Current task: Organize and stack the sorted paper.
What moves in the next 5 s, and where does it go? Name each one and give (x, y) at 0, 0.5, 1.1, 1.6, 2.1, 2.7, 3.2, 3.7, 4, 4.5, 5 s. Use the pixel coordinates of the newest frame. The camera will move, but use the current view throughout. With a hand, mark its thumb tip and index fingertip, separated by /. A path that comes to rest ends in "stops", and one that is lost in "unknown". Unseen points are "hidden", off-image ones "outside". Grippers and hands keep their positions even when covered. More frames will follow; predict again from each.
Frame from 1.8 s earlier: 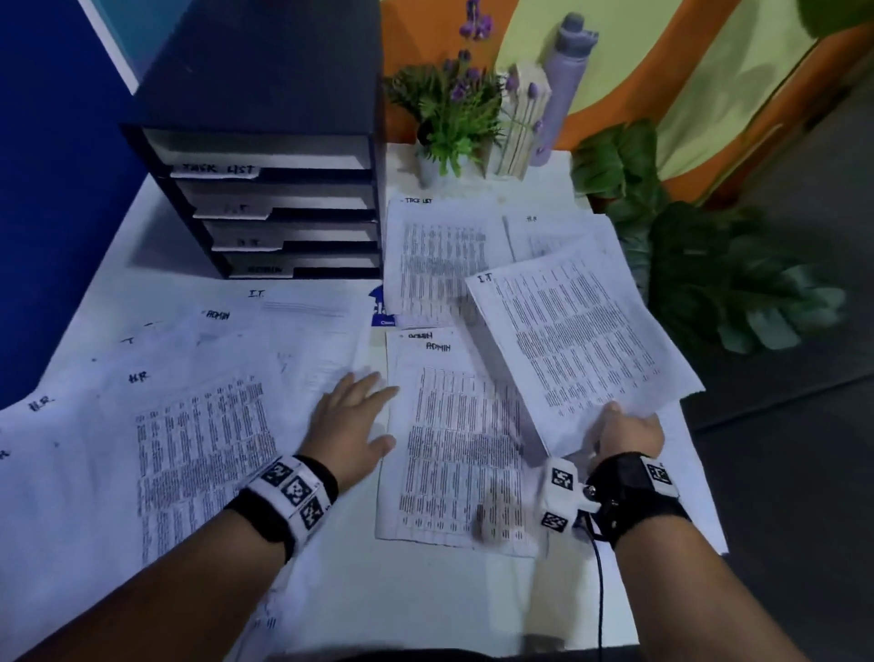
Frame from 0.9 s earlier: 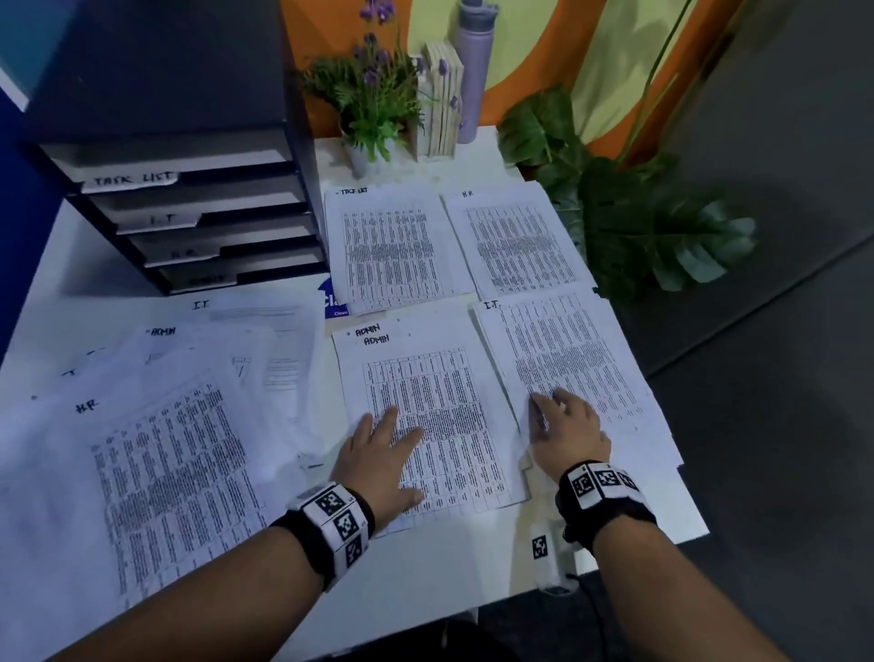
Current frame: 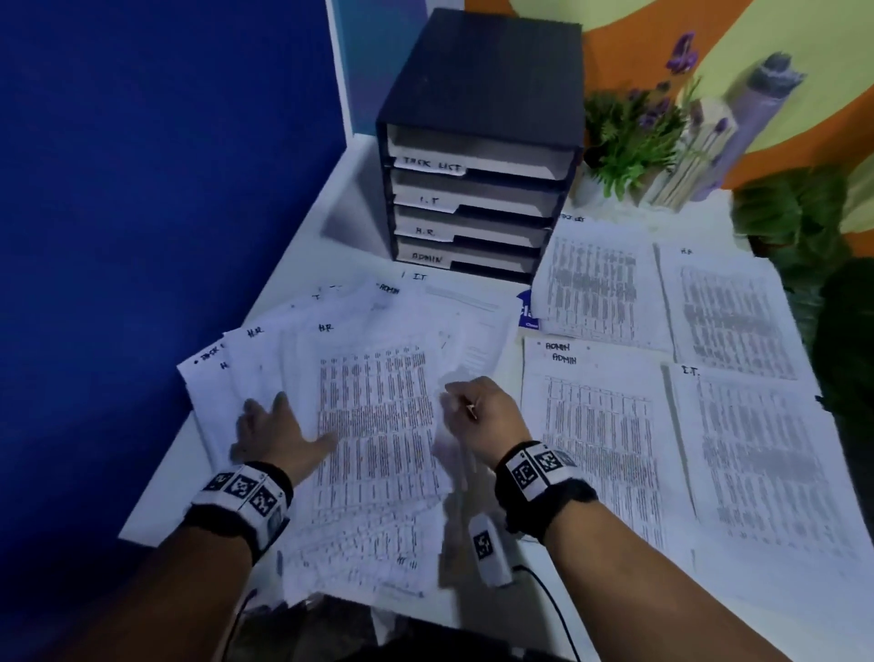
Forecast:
printed sheets marked H.R.: (376, 423) (420, 438) (448, 430) (453, 428) (423, 446) (411, 434) (411, 436) (430, 428) (434, 421) (425, 444) (419, 437)
left hand: (341, 431)/(277, 393) (341, 444)/(317, 403) (354, 428)/(345, 409) (333, 407)/(338, 420) (323, 444)/(297, 391) (330, 441)/(270, 393) (324, 412)/(314, 397) (314, 394)/(314, 410) (335, 405)/(327, 382) (327, 445)/(315, 415) (324, 392)/(318, 382)
right hand: (450, 405)/(445, 396) (487, 413)/(498, 421) (521, 427)/(522, 429) (515, 427)/(516, 420) (485, 421)/(482, 419) (469, 409)/(469, 399) (463, 411)/(475, 411) (492, 403)/(502, 408) (485, 396)/(500, 371) (495, 420)/(489, 409) (484, 414)/(482, 409)

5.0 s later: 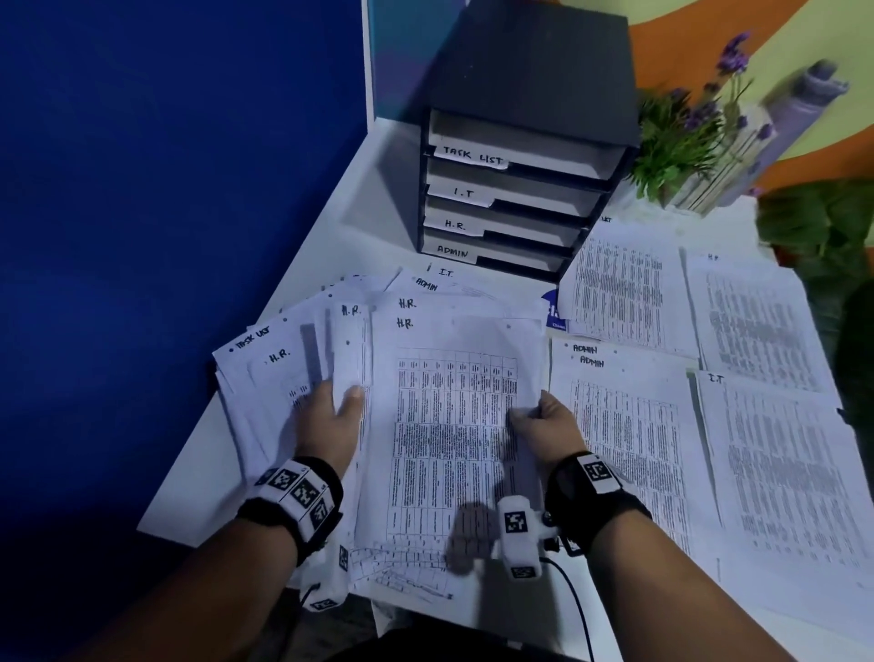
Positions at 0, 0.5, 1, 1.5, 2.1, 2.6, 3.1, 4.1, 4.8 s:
printed sheets marked H.R.: (448, 437) (452, 303) (454, 283) (737, 306) (768, 325) (757, 326) stops
printed sheets marked H.R.: hidden (379, 434) (379, 434) (379, 434) (379, 434) (379, 434) (385, 443) (457, 468) (467, 481)
printed sheets marked Task List: hidden hidden hidden hidden hidden hidden hidden (368, 414) (394, 414)
left hand: (354, 388)/(346, 377) (356, 284)/(334, 252) (414, 313)/(407, 287) (625, 392)/(619, 357) (611, 470)/(626, 413) (519, 397)/(516, 365) (377, 434)/(333, 391) (378, 439)/(328, 377) (357, 400)/(342, 378)
right hand: (512, 415)/(511, 411) (535, 318)/(554, 293) (563, 366)/(575, 349) (767, 389)/(787, 401) (799, 376)/(784, 375) (673, 402)/(668, 385) (475, 398)/(471, 392) (516, 429)/(519, 436) (534, 422)/(537, 411)

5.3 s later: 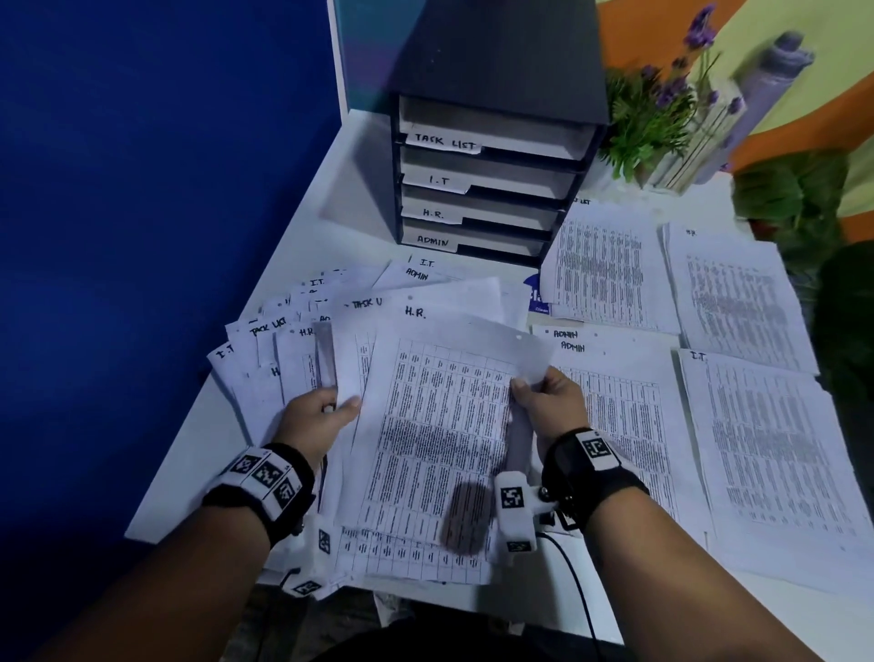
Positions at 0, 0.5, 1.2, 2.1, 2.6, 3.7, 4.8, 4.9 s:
printed sheets marked H.R.: (440, 437) (442, 455) (461, 477) (450, 467) (475, 435) (461, 429) (459, 439) (475, 442)
printed sheets marked Task List: (358, 389) (360, 402) (375, 415) (357, 414) (261, 331) (657, 319) (615, 270) (615, 270)
left hand: (361, 393)/(349, 409) (340, 380)/(337, 395) (345, 393)/(328, 374) (360, 406)/(341, 375) (180, 334)/(153, 316) (467, 388)/(438, 332) (420, 402)/(381, 375) (397, 401)/(362, 375)
right hand: (513, 386)/(513, 376) (508, 402)/(504, 388) (531, 423)/(534, 419) (526, 410)/(528, 406) (551, 382)/(542, 363) (717, 377)/(714, 379) (504, 393)/(519, 400) (527, 390)/(540, 398)

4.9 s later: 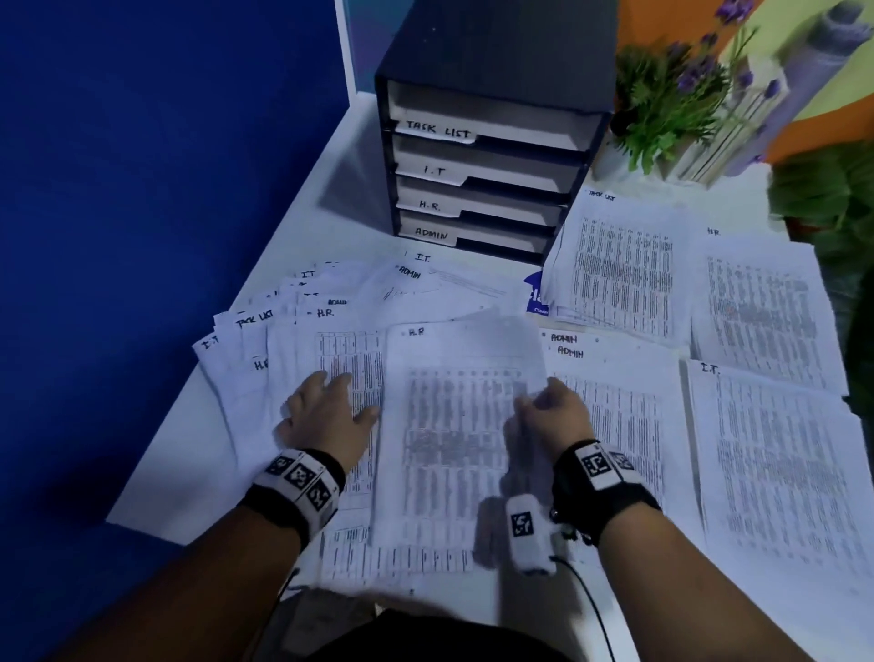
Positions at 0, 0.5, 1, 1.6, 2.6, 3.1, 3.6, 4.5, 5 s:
printed sheets marked H.R.: (457, 448) (427, 446) (450, 444) (430, 451) (423, 466) (434, 489) (468, 448) (472, 459) (508, 451)
printed sheet marked Task List: hidden hidden hidden hidden hidden hidden (359, 459) (386, 384) (392, 400)
left hand: (378, 402)/(346, 372) (348, 422)/(316, 354) (356, 422)/(309, 368) (338, 399)/(343, 414) (321, 435)/(331, 397) (357, 415)/(358, 394) (364, 401)/(330, 367) (380, 400)/(363, 359) (366, 378)/(356, 374)
right hand: (516, 397)/(529, 406) (488, 408)/(491, 417) (508, 416)/(516, 407) (494, 409)/(505, 416) (491, 429)/(490, 426) (515, 427)/(522, 420) (541, 414)/(544, 419) (550, 439)/(552, 443) (591, 425)/(602, 436)

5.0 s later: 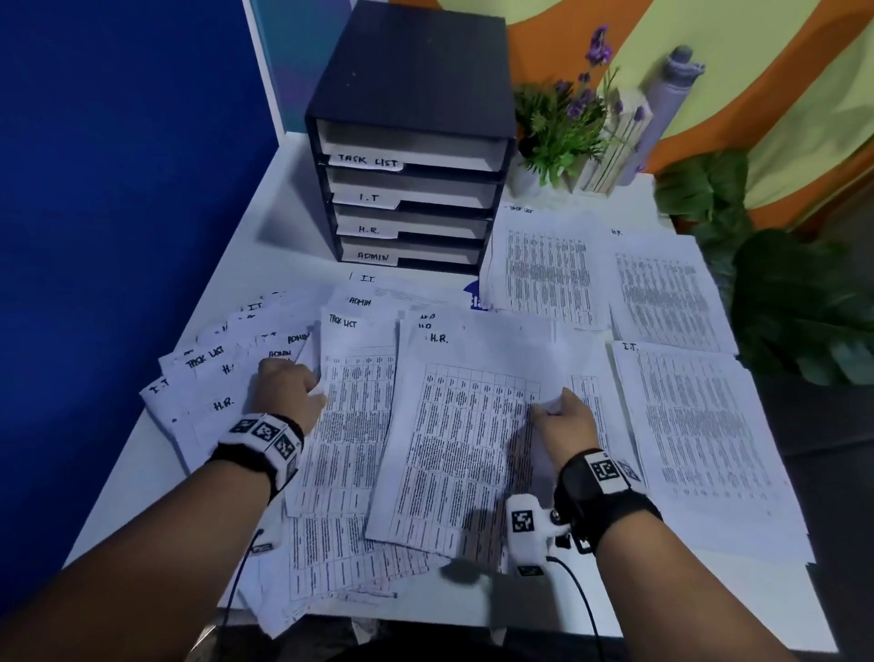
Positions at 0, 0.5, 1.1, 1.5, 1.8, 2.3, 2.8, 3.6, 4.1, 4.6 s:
printed sheets marked H.R.: (467, 444) (515, 359) (536, 300) (663, 281) (661, 293) (668, 295) stops
printed sheet marked Task List: (352, 416) (384, 351) (442, 245) (483, 339) (494, 335) (504, 356) (560, 368) (498, 365) (573, 289) (544, 261)
printed sheet marked Admin: (371, 303) (458, 213) (514, 209) (546, 206) (554, 200) (515, 287) (481, 363) (444, 309) (444, 314) (572, 356)
left hand: (323, 398)/(313, 396) (363, 324)/(399, 314) (514, 275)/(504, 274) (483, 317)/(495, 287) (493, 310)/(485, 251) (486, 324)/(476, 328) (453, 373)/(451, 368) (468, 365)/(442, 328) (390, 336)/(408, 304) (504, 368)/(520, 332)
right hand: (536, 409)/(546, 415) (581, 339)/(584, 359) (616, 357)/(613, 347) (730, 328)/(723, 330) (737, 316)/(753, 306) (578, 362)/(577, 346) (635, 394)/(628, 398) (579, 401)/(587, 375) (652, 331)/(637, 318) (640, 378)/(636, 365)

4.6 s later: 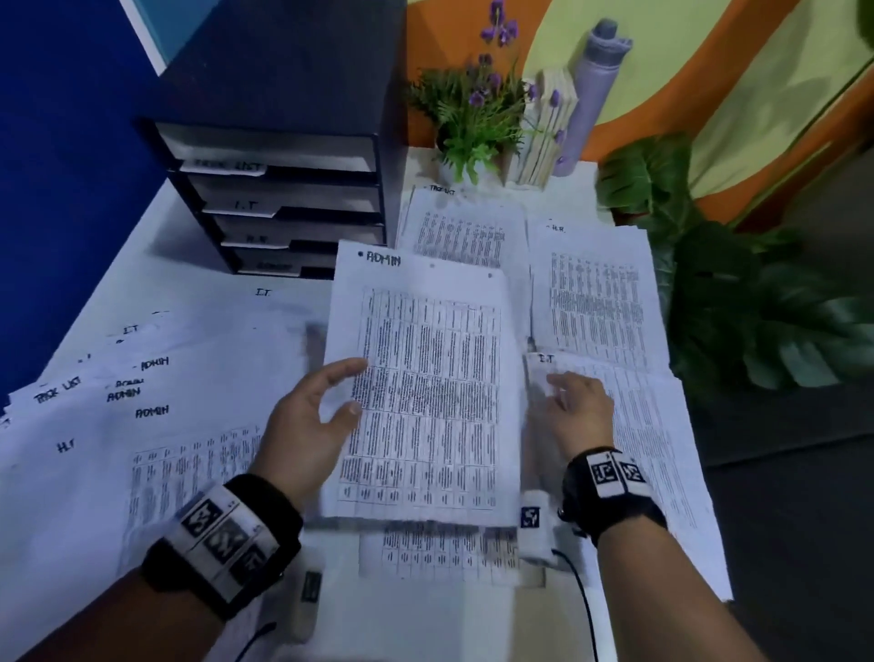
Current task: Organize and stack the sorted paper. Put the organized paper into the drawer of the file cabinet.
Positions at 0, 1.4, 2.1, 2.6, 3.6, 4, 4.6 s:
printed sheet marked Admin: (423, 389) (442, 443) stops
bunch of printed sheets marked Admin: (184, 478) (184, 478) (243, 531) (260, 489) (261, 491) (138, 351) (237, 345)
left hand: (360, 402)/(370, 362) (242, 476)/(207, 426) (139, 507)/(113, 471) (156, 459)/(142, 447) (188, 445)/(187, 433) (42, 356)/(39, 377) (179, 374)/(173, 353)
right hand: (547, 396)/(548, 380) (404, 466)/(393, 449) (331, 459)/(338, 457) (368, 451)/(355, 442) (351, 434)/(347, 420) (263, 353)/(305, 307) (369, 397)/(358, 405)

